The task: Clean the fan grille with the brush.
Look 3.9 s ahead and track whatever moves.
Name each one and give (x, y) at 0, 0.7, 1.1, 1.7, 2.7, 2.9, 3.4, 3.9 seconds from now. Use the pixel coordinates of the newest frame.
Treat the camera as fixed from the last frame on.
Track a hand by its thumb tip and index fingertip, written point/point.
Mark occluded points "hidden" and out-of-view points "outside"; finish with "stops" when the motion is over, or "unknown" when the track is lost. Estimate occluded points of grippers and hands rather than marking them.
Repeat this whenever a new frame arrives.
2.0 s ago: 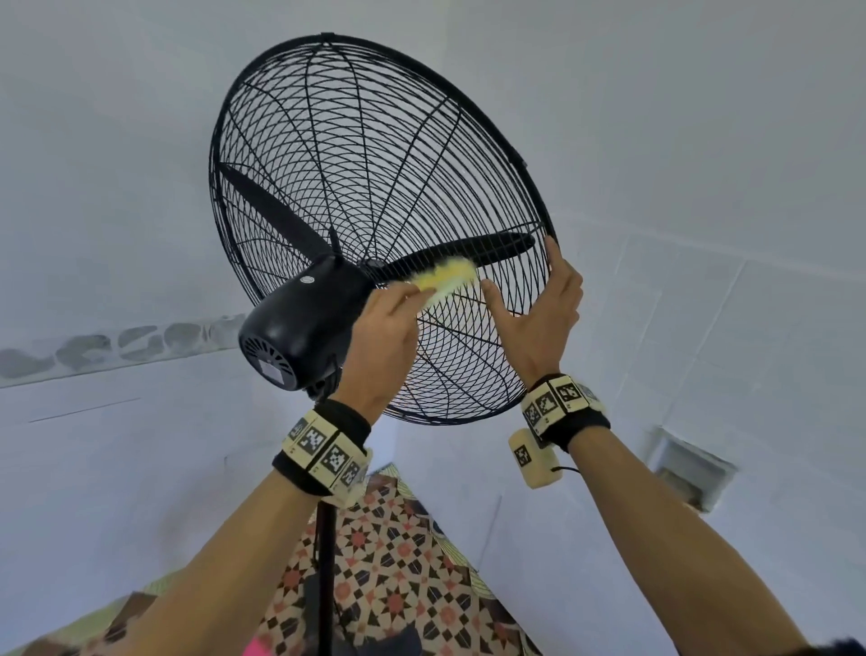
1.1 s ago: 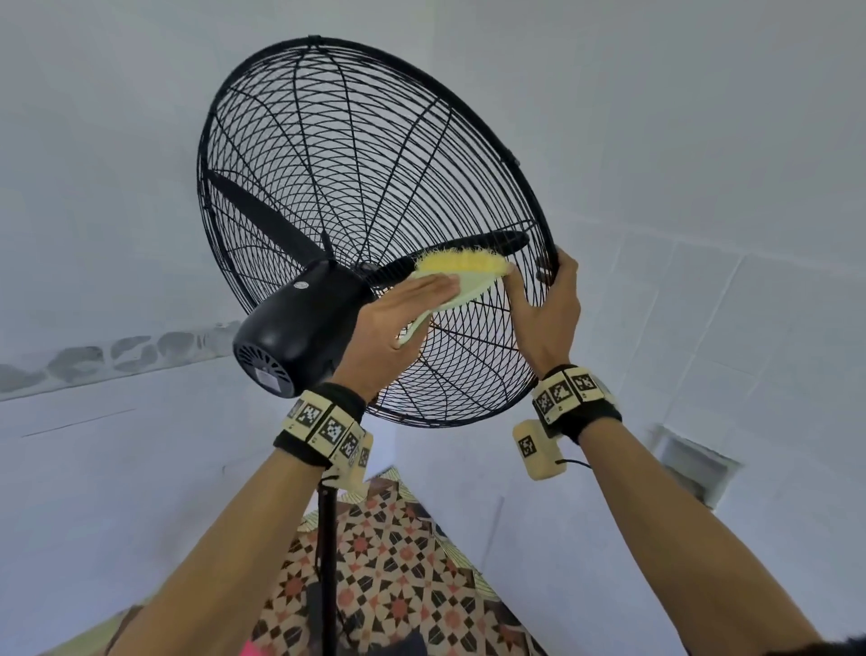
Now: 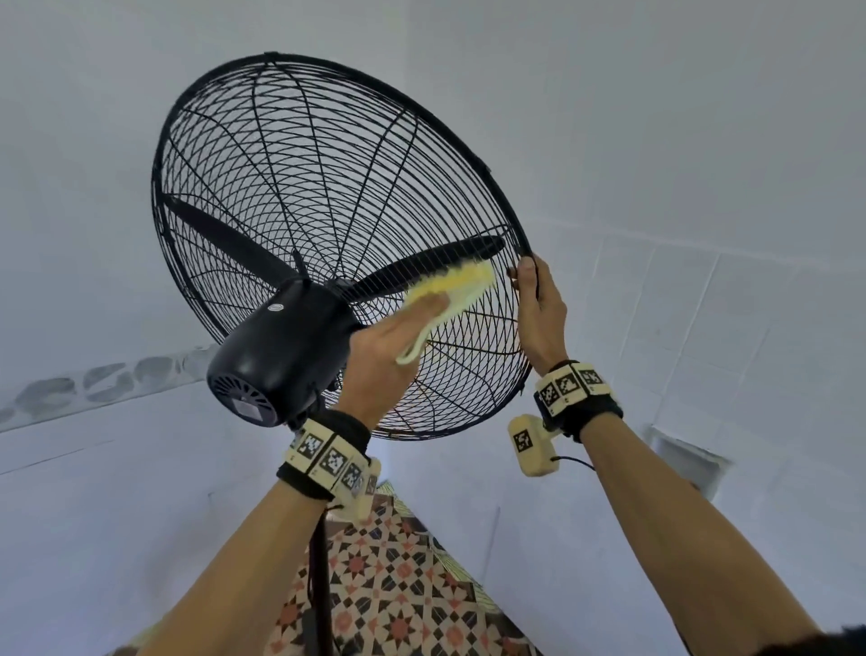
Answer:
pale green brush with yellow bristles: (453, 288) (473, 358) (489, 363) (513, 348) (557, 345) (546, 314) (569, 367) (529, 340)
black pedestal fan: (330, 273) (335, 274) (339, 276) (368, 290) (427, 302) (431, 301) (436, 303) (459, 299)
left hand: (426, 334)/(435, 302) (434, 377)/(459, 349) (448, 383)/(483, 355) (465, 387)/(516, 355) (525, 375)/(564, 346) (515, 363)/(559, 326) (543, 393)/(565, 371) (504, 293)/(536, 238)
right hand: (528, 260)/(515, 254) (538, 276)/(523, 271) (538, 278)/(519, 279) (545, 293)/(522, 273) (531, 307)/(531, 307) (533, 304)/(526, 308) (532, 303)/(527, 307) (547, 342)/(557, 352)

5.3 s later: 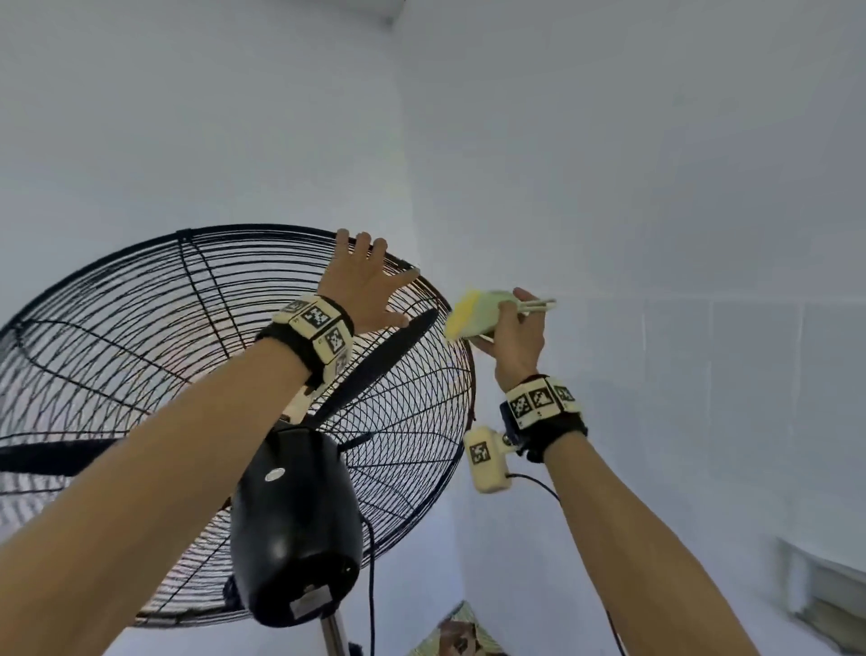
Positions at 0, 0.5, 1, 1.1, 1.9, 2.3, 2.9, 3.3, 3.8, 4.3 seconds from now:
pale green brush with yellow bristles: (479, 312) (474, 294) (460, 313) (455, 329) (438, 350) (457, 340) (395, 397) (377, 415) (404, 413) (395, 402)
black pedestal fan: (271, 419) (287, 414) (275, 418) (271, 420) (261, 423) (262, 422) (260, 423) (262, 424) (269, 421) (269, 419)
left hand: (411, 322)/(414, 262) (393, 326)/(396, 247) (390, 325)/(391, 244) (385, 323)/(383, 241) (355, 334)/(350, 234) (358, 335)/(354, 236) (350, 336)/(345, 238) stops
right hand: (504, 303)/(514, 289) (496, 278)/(495, 274) (488, 303)/(491, 289) (487, 308)/(486, 295) (450, 369)/(475, 346) (469, 354)/(493, 334) (407, 421)/(435, 388) (394, 433)/(419, 392) (418, 436)/(444, 396) (408, 431)/(413, 423)

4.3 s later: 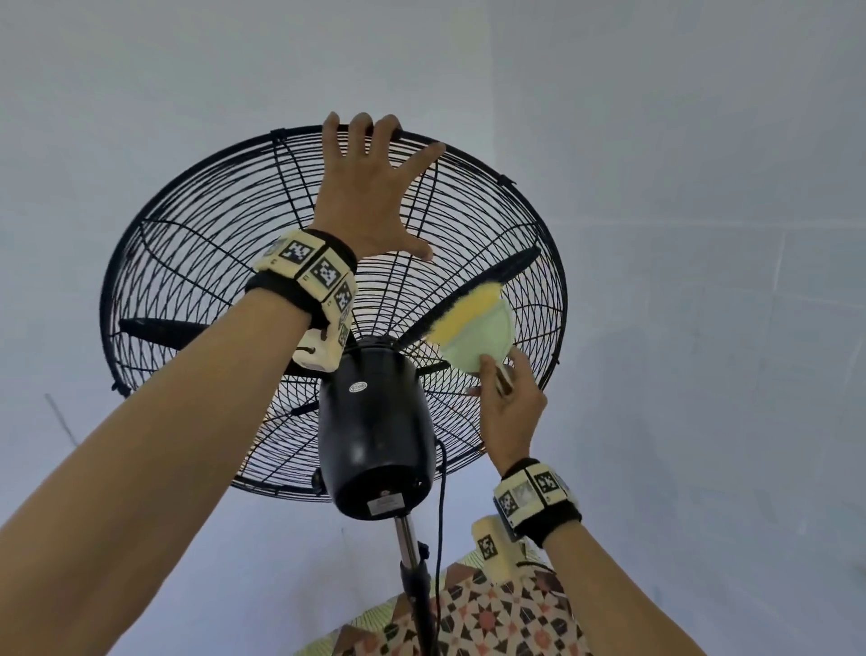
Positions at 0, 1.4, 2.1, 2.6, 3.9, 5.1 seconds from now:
pale green brush with yellow bristles: (475, 330) (488, 323) (488, 321) (449, 343) (435, 316) (484, 292)
black pedestal fan: (352, 335) (354, 336) (353, 335) (350, 337) (332, 343) (318, 348)
left hand: (434, 255)/(431, 141) (434, 255)/(432, 140) (432, 256)/(431, 141) (398, 249)/(386, 125) stops
right hand: (488, 360)/(492, 352) (498, 354)/(506, 344) (501, 347)/(509, 338) (461, 360)/(466, 348) (450, 335)/(451, 334) (495, 295)/(501, 309)

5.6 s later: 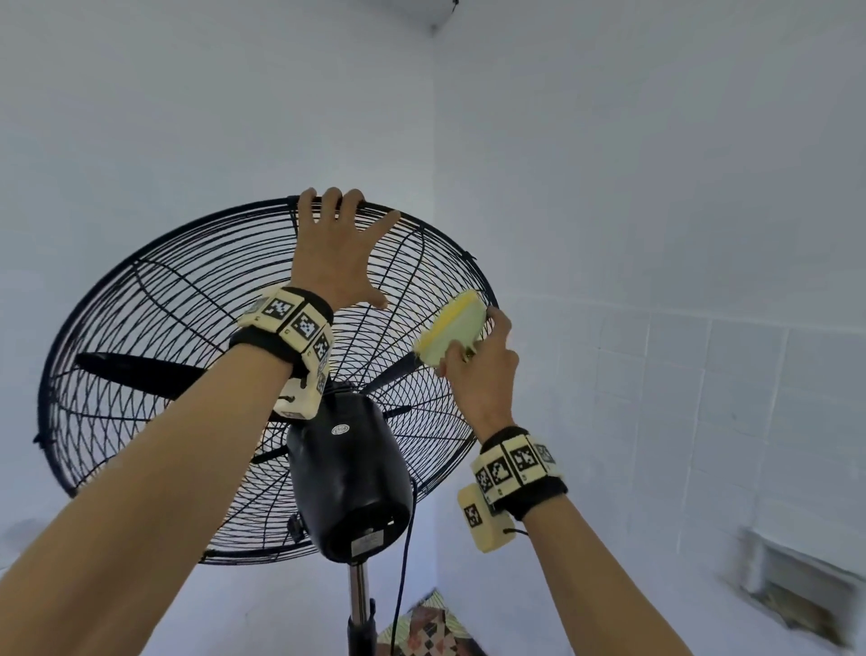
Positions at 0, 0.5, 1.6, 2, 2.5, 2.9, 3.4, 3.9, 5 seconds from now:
pale green brush with yellow bristles: (455, 329) (431, 311) (456, 312) (469, 298) (464, 263) (458, 253) (449, 253) (476, 261) (500, 261)
left hand: (390, 305)/(391, 208) (392, 304)/(393, 209) (389, 306)/(389, 211) (402, 299)/(398, 203) (408, 294)/(401, 214) stops
right hand: (462, 340)/(483, 316) (424, 327)/(453, 284) (456, 317)/(481, 283) (469, 305)/(491, 272) (475, 265)/(478, 245) (474, 250)/(472, 231) (469, 253)/(468, 233) (491, 260)/(484, 244) (517, 263)/(513, 250)

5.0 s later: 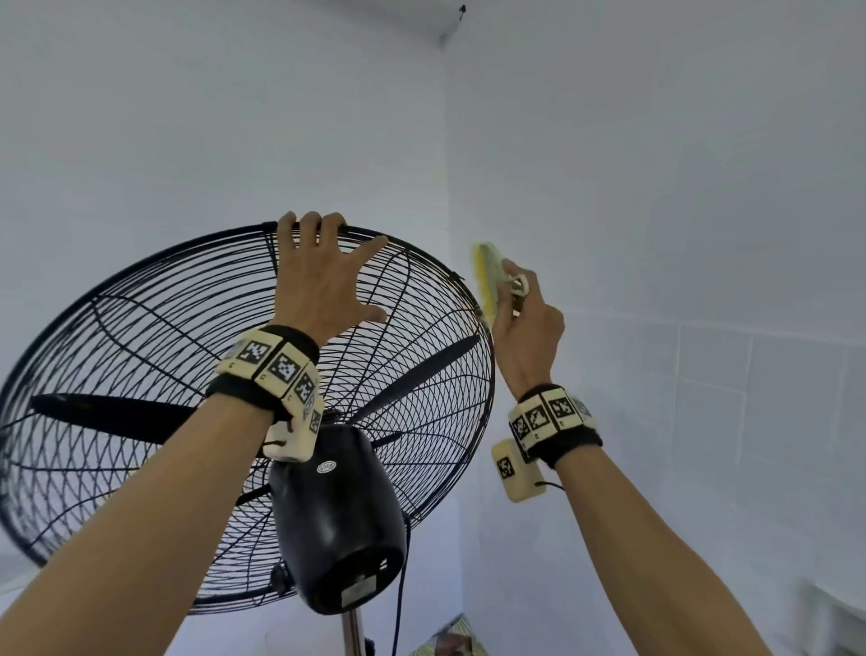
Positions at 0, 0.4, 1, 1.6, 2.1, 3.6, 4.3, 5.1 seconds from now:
pale green brush with yellow bristles: (490, 280) (426, 250) (480, 295) (417, 249) (423, 257) (411, 293) (390, 349) (379, 379)
black pedestal fan: (292, 422) (288, 423) (280, 424) (278, 424) (276, 426) (265, 430) stops
left hand: (387, 317)/(374, 237) (385, 317)/(373, 236) (375, 311)/(371, 227) (343, 313)/(340, 226) (343, 320)/(338, 227) (322, 337)/(305, 222) stops
right hand: (507, 282)/(505, 268) (456, 237)/(450, 226) (486, 281)/(493, 282) (430, 211)/(432, 221) (431, 199)/(446, 221) (429, 299)/(446, 271) (411, 361)/(422, 331) (402, 391)/(416, 352)

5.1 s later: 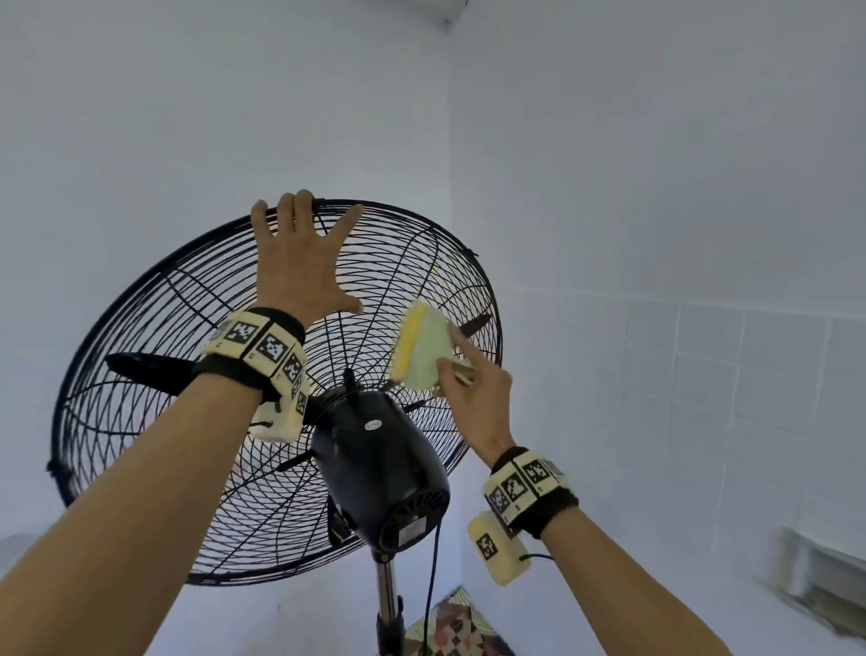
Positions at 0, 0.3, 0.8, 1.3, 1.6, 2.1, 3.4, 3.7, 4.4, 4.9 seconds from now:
pale green brush with yellow bristles: (424, 348) (411, 363) (451, 335) (456, 312) (440, 326) (448, 306) (431, 338) (375, 350) (400, 337) (383, 333)
black pedestal fan: (319, 395) (320, 396) (332, 395) (352, 389) (360, 388) (363, 388) (337, 402) (315, 420) (324, 415) (328, 402)
left hand: (365, 308)/(351, 203) (364, 308)/(350, 203) (369, 308)/(353, 203) (368, 307)/(352, 202) (367, 308)/(351, 203) (365, 302)/(337, 191) (352, 305)/(307, 187) (349, 303)/(305, 194) (359, 297)/(325, 207) (354, 295)/(320, 208)
right hand: (446, 357)/(457, 322) (426, 380)/(434, 343) (453, 360)/(456, 359) (466, 341)/(468, 338) (455, 351)/(456, 346) (457, 334)/(457, 330) (447, 358)/(445, 358) (394, 370)/(391, 378) (403, 360)/(400, 360) (398, 349)/(395, 360)

